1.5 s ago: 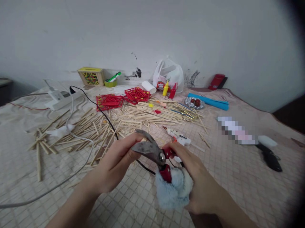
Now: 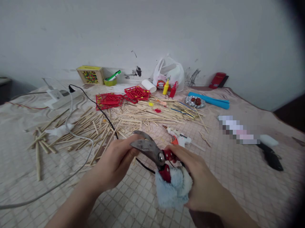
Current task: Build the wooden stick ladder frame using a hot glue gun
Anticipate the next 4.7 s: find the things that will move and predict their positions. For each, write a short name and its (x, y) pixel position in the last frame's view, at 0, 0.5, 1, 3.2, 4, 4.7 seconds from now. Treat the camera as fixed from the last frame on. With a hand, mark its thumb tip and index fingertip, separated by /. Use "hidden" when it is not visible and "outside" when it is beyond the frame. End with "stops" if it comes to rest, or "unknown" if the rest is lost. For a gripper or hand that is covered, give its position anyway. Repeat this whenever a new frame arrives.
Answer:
red-handled pruning shears with cloth wrap: (164, 165) (176, 158) (163, 164) hidden (264, 185) (264, 185)
short wooden stick: hidden (139, 142) (143, 139) (136, 150) (159, 133) (167, 130)
wooden stick ladder frame: (119, 140) (119, 140) (119, 140) (119, 140) (123, 138) (146, 119)
left hand: (139, 148)/(147, 155) (137, 143)/(145, 151) (141, 146)/(148, 153) (148, 137)/(152, 133) (117, 133)/(113, 138) (131, 118)/(133, 124)
right hand: (173, 187)/(165, 154) (175, 181)/(172, 151) (172, 183)/(167, 146) unknown

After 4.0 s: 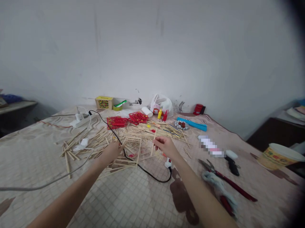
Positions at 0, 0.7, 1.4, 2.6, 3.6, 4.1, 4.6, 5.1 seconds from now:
short wooden stick: (153, 143) (158, 142) (148, 143) stops
wooden stick ladder frame: (125, 154) (145, 138) (151, 144) stops
left hand: (126, 145)/(123, 149) (138, 134)/(138, 139) (142, 143)/(142, 146) (142, 145)/(143, 146) (143, 145)/(143, 146) (143, 146)/(144, 147) (146, 154)/(146, 149) (144, 157)/(144, 151)
right hand: (153, 141)/(154, 145) (158, 141)/(157, 141) (148, 144)/(145, 146) stops

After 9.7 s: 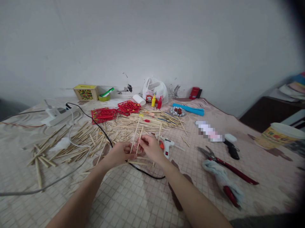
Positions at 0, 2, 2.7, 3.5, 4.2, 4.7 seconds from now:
red-handled pruning shears with cloth wrap: (222, 169) hidden (151, 133) (147, 151) stops
short wooden stick: (140, 140) (141, 149) (130, 139) (132, 135) (134, 136) (135, 136)
wooden stick ladder frame: (145, 141) (115, 152) stops
left hand: (137, 158)/(135, 154) (148, 143)/(149, 146) (131, 135)/(135, 134) (129, 140)/(134, 135) (131, 141)/(136, 138) (131, 141)/(136, 140)

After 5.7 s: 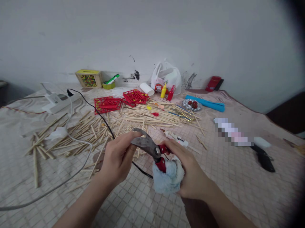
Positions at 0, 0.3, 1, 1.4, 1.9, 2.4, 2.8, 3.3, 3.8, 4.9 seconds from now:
red-handled pruning shears with cloth wrap: (161, 159) (162, 161) (163, 161) (163, 161) (162, 162) (162, 163) (163, 163) (183, 154) (163, 163) (163, 167)
left hand: (136, 142)/(144, 138) (138, 142)/(146, 142) (140, 143)/(149, 140) (140, 142)/(149, 142) (140, 143)/(150, 143) (140, 143)/(149, 143) (140, 143)/(150, 145) (135, 138)/(142, 138) (139, 142)/(147, 143) (139, 147)/(147, 150)
right hand: (165, 178)/(161, 148) (166, 178)/(162, 149) (171, 178)/(164, 155) (176, 180)/(166, 152) (176, 181)/(166, 150) (176, 183)/(166, 153) (176, 184)/(167, 153) (183, 173)/(179, 143) (168, 186)/(164, 147) (168, 193)/(162, 151)

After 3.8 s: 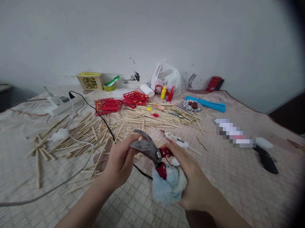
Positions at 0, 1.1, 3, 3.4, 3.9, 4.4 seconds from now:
red-handled pruning shears with cloth wrap: (161, 164) (161, 169) (161, 171) (162, 174) (161, 171) (161, 174)
left hand: (137, 143)/(145, 144) (138, 148)/(145, 151) (138, 149)/(140, 154) (137, 150)/(142, 154) (136, 147)/(142, 149) (137, 153)/(142, 153)
right hand: (167, 187)/(162, 148) (167, 194)/(160, 152) (168, 197)/(161, 157) (168, 195)/(160, 162) (166, 198)/(160, 158) (168, 196)/(161, 161)

